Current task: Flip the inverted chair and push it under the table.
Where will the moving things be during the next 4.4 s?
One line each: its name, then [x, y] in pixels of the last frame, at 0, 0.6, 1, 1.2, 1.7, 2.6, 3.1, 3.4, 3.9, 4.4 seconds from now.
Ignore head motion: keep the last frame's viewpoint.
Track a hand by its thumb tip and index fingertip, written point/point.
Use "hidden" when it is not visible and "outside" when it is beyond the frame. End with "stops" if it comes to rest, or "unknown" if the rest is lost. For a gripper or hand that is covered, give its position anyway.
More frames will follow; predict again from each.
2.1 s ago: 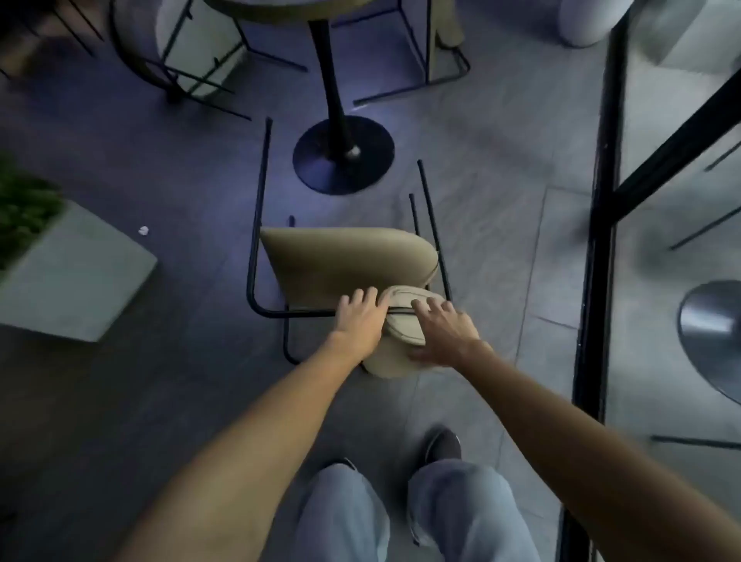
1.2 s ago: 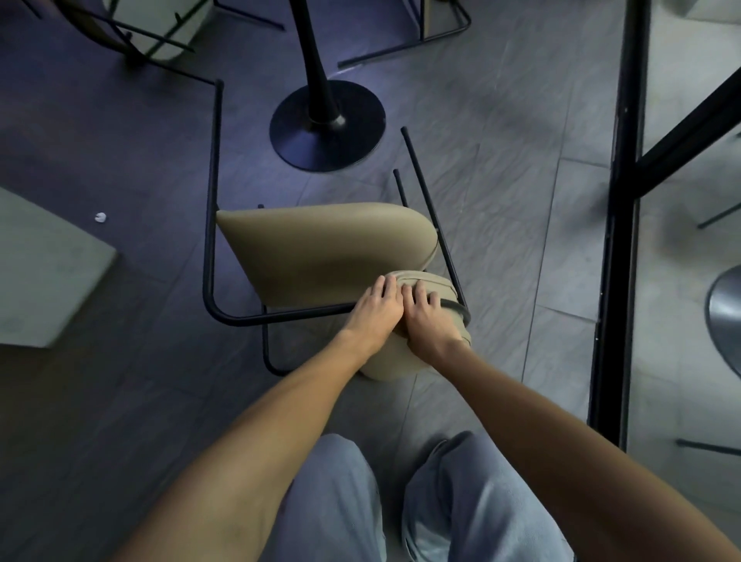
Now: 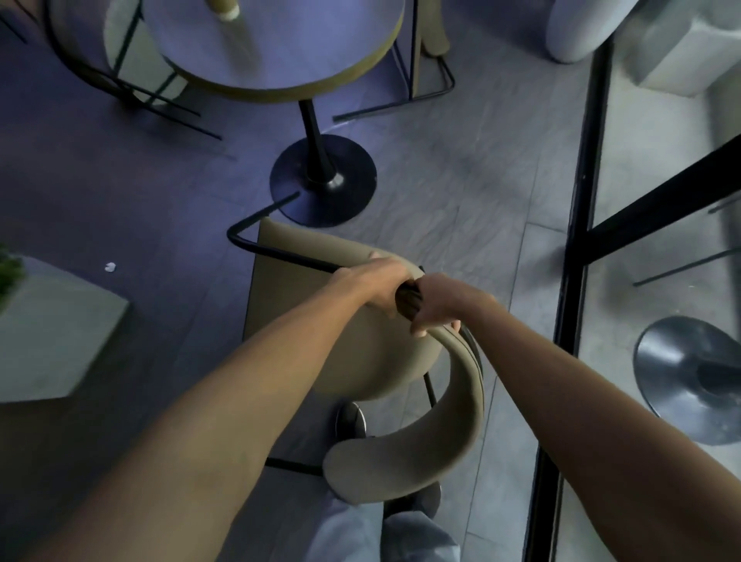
beige chair with black metal frame: [347, 330] [350, 244] [351, 208] [344, 208] [353, 242] [359, 273] [373, 261] [380, 257] [395, 265] [382, 269]
left hand: [391, 313]/[406, 303] [393, 197]/[402, 168] [411, 171]/[398, 125] [427, 183]/[401, 151] [480, 297]/[446, 243] [465, 337]/[449, 287] [469, 308]/[454, 270] [471, 305]/[456, 271] [458, 338]/[462, 302] [406, 349]/[407, 322]
right hand: [417, 333]/[420, 304] [404, 197]/[407, 177] [415, 169]/[405, 138] [424, 167]/[411, 136] [437, 198]/[443, 174] [458, 245]/[471, 221] [467, 266]/[480, 243] [472, 263]/[482, 244] [477, 291]/[489, 276] [435, 306]/[458, 305]

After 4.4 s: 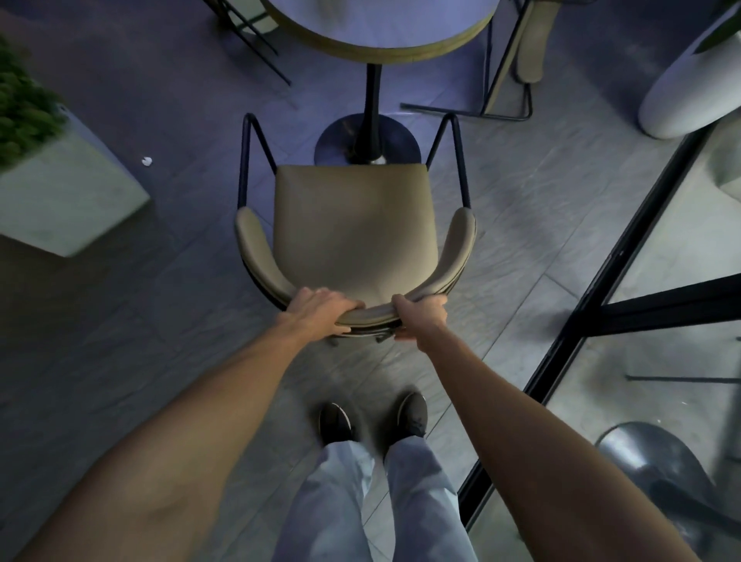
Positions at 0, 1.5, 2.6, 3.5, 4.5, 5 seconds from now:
beige chair with black metal frame: [355, 238] [358, 163] [413, 138] stops
left hand: [353, 324]/[365, 301] [313, 202]/[317, 188] outside outside outside outside
right hand: [395, 296]/[419, 306] [345, 207]/[348, 201] [642, 20]/outside outside outside outside

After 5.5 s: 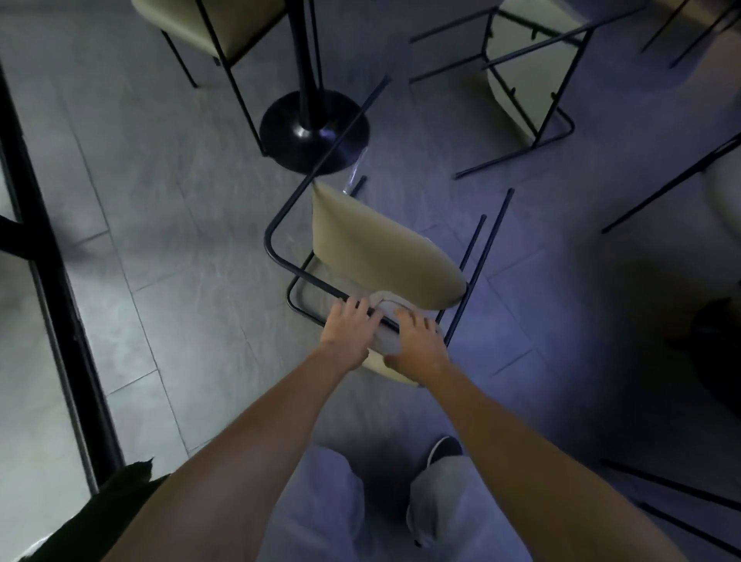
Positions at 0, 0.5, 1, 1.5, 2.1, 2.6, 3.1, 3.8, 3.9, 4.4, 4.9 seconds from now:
beige chair with black metal frame: [380, 261] [377, 255] [388, 251] [391, 278] [410, 265] [445, 234] [452, 216] [474, 196] [474, 192] [479, 197] [464, 189]
left hand: [363, 351]/[374, 309] [376, 339]/[397, 306] [400, 338]/[429, 306] [453, 332]/[495, 304] [530, 228]/[570, 205] [592, 151]/[613, 127] [620, 128]/[631, 94] [659, 164]/[628, 148] [655, 197]/[615, 192] [607, 242]/[584, 227] [591, 232]/[539, 225]
right hand: [385, 358]/[399, 312] [398, 350]/[409, 317] [415, 351]/[433, 316] [466, 371]/[486, 317] [549, 280]/[559, 234] [616, 165]/[614, 137] [629, 139]/[640, 101] [655, 180]/[628, 151] [662, 210]/[633, 187] [651, 214]/[613, 202] [616, 210]/[583, 215]

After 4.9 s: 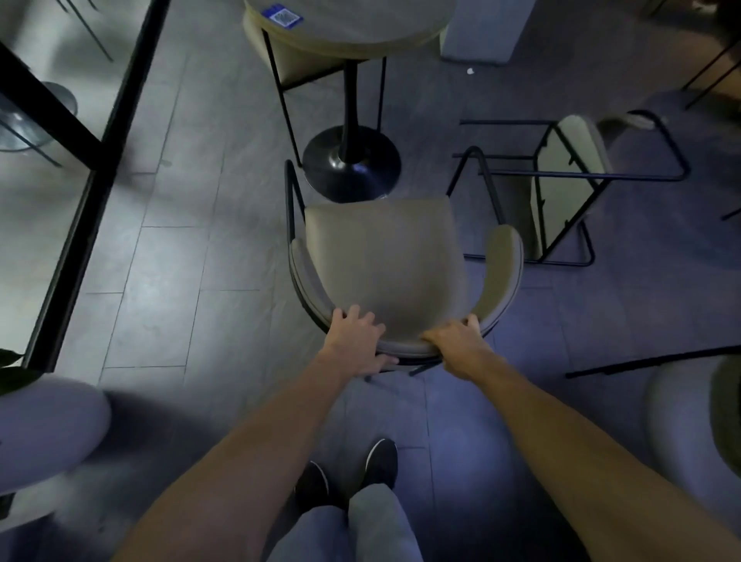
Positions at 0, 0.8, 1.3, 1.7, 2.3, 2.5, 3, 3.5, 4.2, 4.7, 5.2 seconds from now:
beige chair with black metal frame: [388, 269] [331, 230] [316, 196] [313, 172] [317, 159] [316, 158] [312, 153] stops
left hand: [397, 357]/[375, 329] [290, 287]/[280, 269] [233, 225]/[230, 210] [225, 185]/[227, 169] [221, 158]/[227, 139] [223, 158]/[226, 138] [289, 125]/[295, 108] [509, 30]/[501, 18] [717, 10]/[700, 8] outside outside
right hand: [448, 351]/[423, 340] [347, 285]/[332, 279] [286, 231]/[276, 221] [273, 192]/[280, 185] [263, 172]/[270, 165] [262, 170]/[270, 163] [297, 116]/[305, 94] [532, 34]/[550, 2] [738, 37]/[740, 24] outside outside

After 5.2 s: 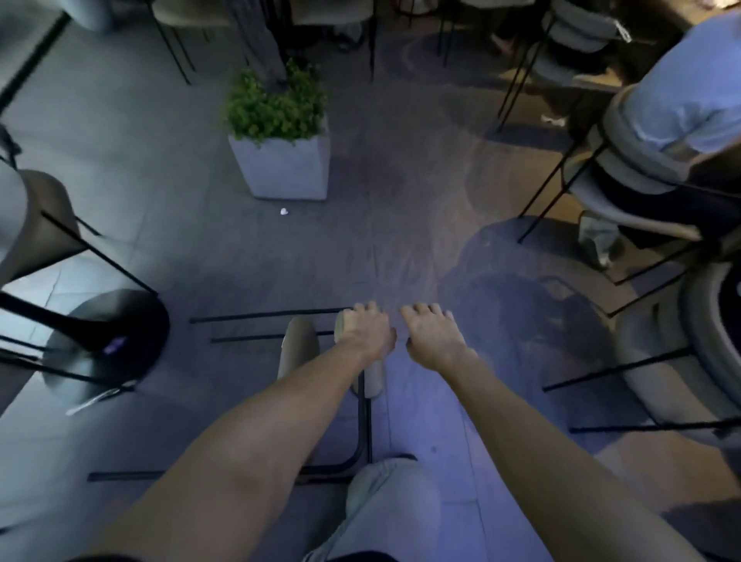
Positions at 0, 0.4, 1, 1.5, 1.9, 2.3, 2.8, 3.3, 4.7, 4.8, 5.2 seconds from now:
beige chair with black metal frame: [303, 377] [303, 377] [295, 403] [298, 402] [308, 404] [325, 393] [310, 368] [265, 348] [210, 334] stops
left hand: [392, 329]/[377, 316] [381, 313]/[367, 300] [383, 331]/[353, 319] [368, 336]/[350, 323] [380, 344]/[358, 325] [386, 323]/[364, 307] [330, 294]/[318, 273] [222, 268]/[214, 260] [165, 259]/[137, 245] [166, 257]/[139, 251] [213, 249]/[197, 263]
right hand: [416, 337]/[408, 314] [409, 297]/[392, 280] [382, 333]/[358, 314] [372, 330]/[355, 321] [382, 328]/[370, 324] [387, 310]/[373, 306] [343, 278]/[338, 276] [242, 259]/[228, 255] [174, 242]/[144, 237] [171, 239]/[141, 238] [211, 238]/[190, 252]

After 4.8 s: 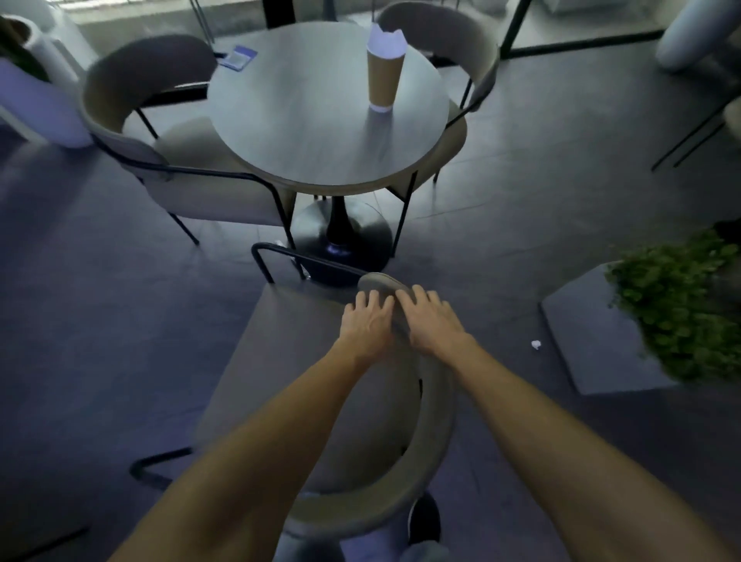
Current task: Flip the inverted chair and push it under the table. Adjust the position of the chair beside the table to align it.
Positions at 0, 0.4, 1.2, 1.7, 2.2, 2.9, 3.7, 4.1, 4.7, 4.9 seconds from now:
beige chair with black metal frame: [324, 394] [324, 394] [334, 407] [400, 403] [406, 367] [388, 299] [382, 279] stops
left hand: [389, 329]/[388, 296] [410, 397]/[389, 376] [450, 498]/[431, 475] [453, 539]/[447, 509] [423, 485]/[423, 460] [384, 378]/[391, 363] [382, 352]/[386, 336] [393, 356]/[381, 341] [99, 202]/[90, 185] outside
right hand: [412, 325]/[402, 293] [428, 382]/[400, 361] [457, 471]/[445, 432] [477, 530]/[489, 488] [485, 465]/[479, 450] [446, 373]/[446, 361] [439, 346]/[439, 332] [422, 349]/[418, 328] [122, 233]/[122, 201] outside

